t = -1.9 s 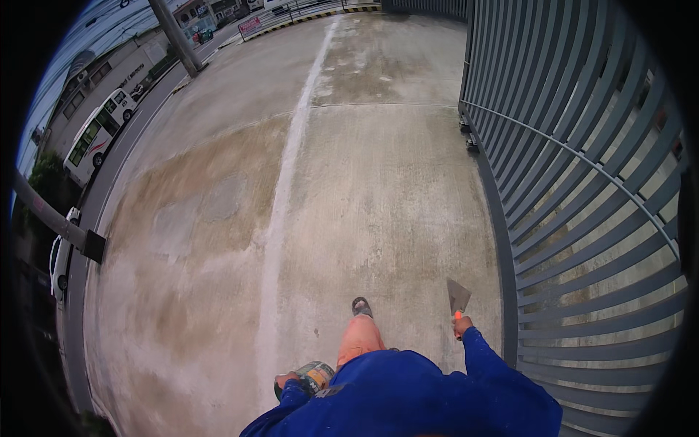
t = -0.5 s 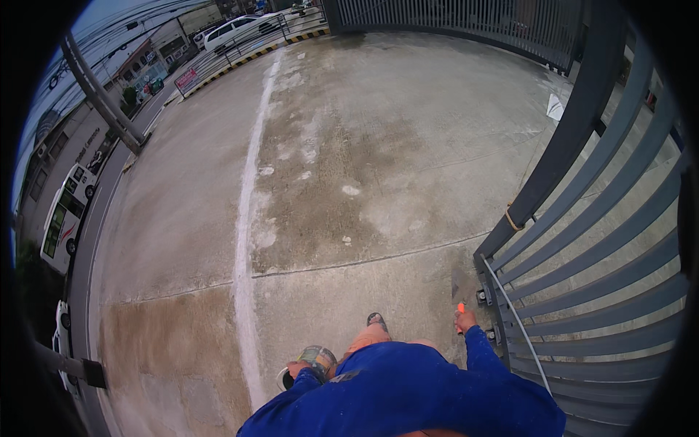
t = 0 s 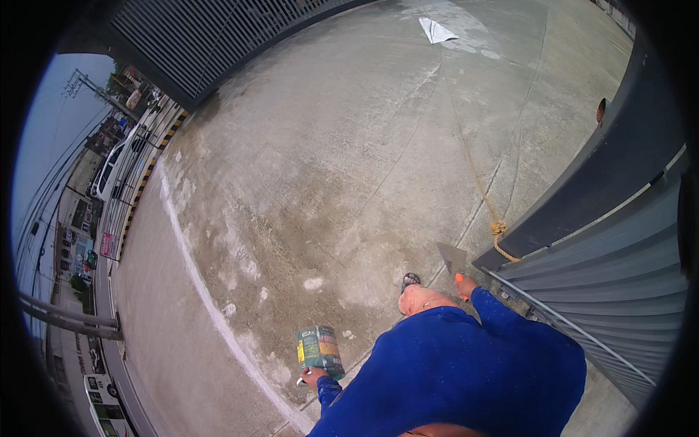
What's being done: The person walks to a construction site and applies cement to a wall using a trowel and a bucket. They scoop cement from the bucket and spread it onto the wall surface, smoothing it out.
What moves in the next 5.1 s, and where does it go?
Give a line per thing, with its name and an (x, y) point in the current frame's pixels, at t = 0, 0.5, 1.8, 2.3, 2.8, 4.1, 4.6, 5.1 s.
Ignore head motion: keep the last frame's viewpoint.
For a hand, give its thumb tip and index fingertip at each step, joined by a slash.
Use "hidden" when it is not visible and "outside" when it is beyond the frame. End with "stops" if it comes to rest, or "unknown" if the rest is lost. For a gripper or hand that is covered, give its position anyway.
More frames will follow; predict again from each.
metal trowel with orange handle: (454, 265) (454, 178) (530, 107) (542, 133) (619, 141) (673, 215) (676, 231) hidden
green bucket with yellow label: (319, 352) hidden hidden (546, 56) hidden (658, 150) (678, 177) hidden
left hand: (311, 367)/(309, 367) (314, 251)/(310, 254) (463, 45)/(462, 42) (537, 47)/(537, 41) (578, 78)/(577, 73) (660, 149)/(658, 148) (677, 169)/(675, 168) unknown
right hand: (455, 284)/(457, 288) (454, 195)/(459, 202) (522, 104)/(520, 108) (533, 120)/(532, 124) (610, 133)/(607, 132) (670, 206)/(669, 207) (674, 222)/(673, 224) unknown

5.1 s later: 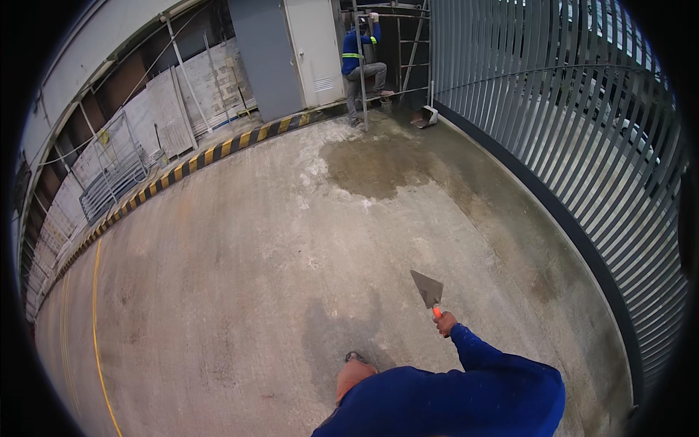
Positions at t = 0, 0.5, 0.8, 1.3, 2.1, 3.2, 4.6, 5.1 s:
metal trowel with orange handle: (431, 296) (379, 227) (354, 196) (342, 183) (325, 104) (335, 86) (390, 90) (389, 78)
green bucket with yellow label: (279, 394) (245, 298) (258, 276) (253, 205) (280, 122) (319, 93) (369, 89) (373, 87)
left hand: (315, 418)/(317, 421) (234, 300)/(239, 304) (248, 275)/(242, 275) (250, 200)/(247, 200) (273, 113)/(273, 113) (320, 85)/(320, 86) (369, 84)/(368, 85) (372, 83)/(372, 84)
right hand: (433, 319)/(437, 325) (397, 324)/(402, 321) (351, 207)/(353, 212) (336, 192)/(340, 193) (324, 109)/(325, 111) (330, 88)/(330, 90) (384, 92)/(385, 92) (387, 78)/(387, 79)

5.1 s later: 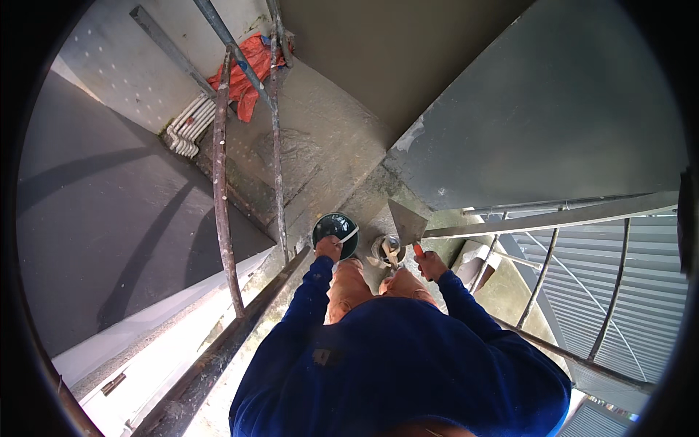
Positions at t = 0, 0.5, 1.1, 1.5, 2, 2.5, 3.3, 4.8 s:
metal trowel with orange handle: (411, 231) (392, 190) (337, 161) (337, 144) (304, 148) (303, 146) (311, 161) (275, 138)
green bucket with yellow label: (335, 235) (317, 236) (310, 213) (315, 199) (314, 202) (310, 188) (314, 190) (301, 191)
left hand: (340, 243)/(338, 242) (321, 237)/(319, 237) (314, 216)/(315, 219) (327, 224)/(317, 222) (323, 219)/(317, 221) (316, 202)/(308, 205) (321, 200)/(309, 206) (305, 208)/(303, 212)
right hand: (415, 257)/(419, 265) (404, 220)/(406, 227) (347, 175)/(355, 180) (346, 154)/(349, 152) (315, 156)/(320, 157) (325, 150)/(327, 150) (333, 158)/(332, 158) (298, 138)/(297, 137)

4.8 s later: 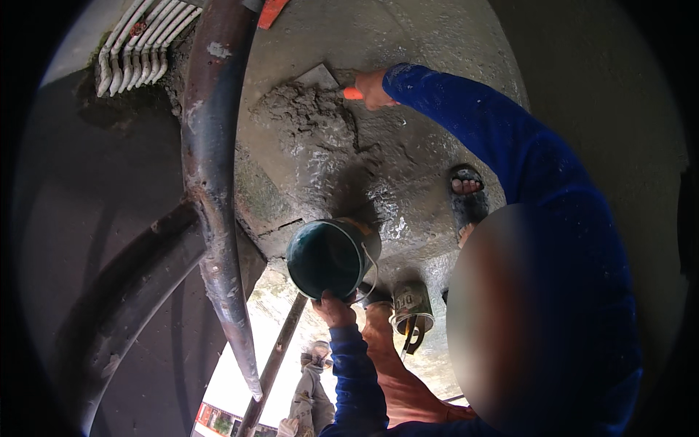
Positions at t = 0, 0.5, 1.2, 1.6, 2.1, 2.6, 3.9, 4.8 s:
metal trowel with orange handle: (325, 82) (349, 117) (385, 161) (436, 288) (345, 269) (394, 177) (271, 77) (424, 126)
green bucket with yellow label: (331, 258) (333, 258) (337, 267) (354, 268) (349, 264) (334, 272) (336, 266) (328, 270)
left hand: (326, 286)/(322, 278) (329, 286)/(326, 278) (343, 285)/(330, 274) (365, 280)/(334, 267) (371, 277)/(354, 262) (350, 282)/(335, 269) (341, 293)/(335, 286) (346, 285)/(337, 275)
right hand: (379, 106)/(378, 97) (390, 135)/(393, 132) (443, 199)/(449, 196) (533, 325)/(539, 313) (390, 291)/(398, 288) (457, 227)/(454, 204) (309, 77)/(308, 73) (453, 184)/(455, 169)

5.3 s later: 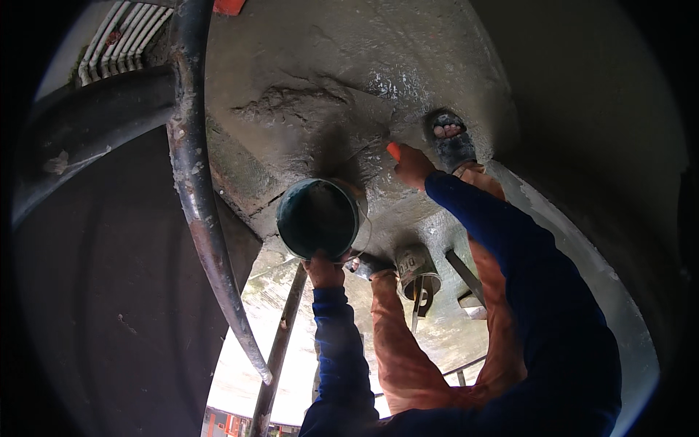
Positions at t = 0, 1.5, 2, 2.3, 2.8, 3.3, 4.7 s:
metal trowel with orange handle: (377, 127) (381, 132) (336, 223) (385, 218) (358, 93) (279, 55) (223, 91)
green bucket with yellow label: (320, 219) (330, 214) (335, 218) (331, 230) (329, 238) stops
left hand: (330, 245)/(325, 238) (331, 233)/(317, 218) (348, 237)/(328, 218) (337, 251)/(328, 235) (300, 244)/(282, 245) (268, 186)/(264, 184) (262, 194)/(265, 188)
right hand: (397, 164)/(397, 153) (452, 183)/(449, 171) (385, 254)/(390, 244) (464, 258)/(460, 239) (404, 126)/(406, 112) (319, 59)/(318, 53) (260, 67)/(256, 66)

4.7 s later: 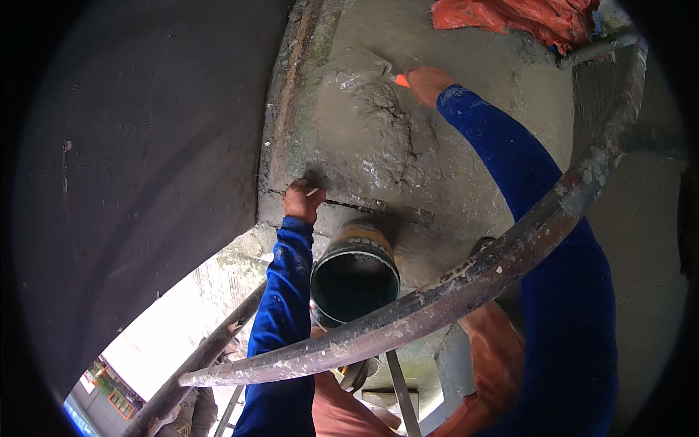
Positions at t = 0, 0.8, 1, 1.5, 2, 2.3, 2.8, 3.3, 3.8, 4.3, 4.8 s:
metal trowel with orange handle: (371, 70) (433, 67) (428, 88) (431, 125) (391, 176) (354, 152) (452, 212) (415, 170) (409, 167) (451, 334) (369, 336)
green bucket with yellow label: (355, 275) (355, 275) (355, 275) (355, 275) (355, 275) (355, 275) (355, 275) (355, 275) (355, 275) (352, 292) (344, 314)
left hand: (301, 182)/(305, 179) (299, 179)/(305, 176) (301, 182)/(305, 179) (299, 181)/(307, 179) (287, 184)/(294, 179) (285, 177)/(294, 177) (296, 181)/(304, 180) (295, 182)/(301, 180) (287, 186)/(301, 183) (272, 258)/(290, 247) (271, 284)/(291, 272)
right hand: (419, 88)/(413, 83) (464, 97)/(464, 88) (460, 125)/(462, 115) (476, 173)/(477, 160) (425, 244)/(432, 247) (405, 217)/(419, 230) (463, 248)/(471, 249) (427, 207)/(430, 202) (435, 214)/(436, 211) (498, 386)/(504, 373) (418, 353)/(434, 352)

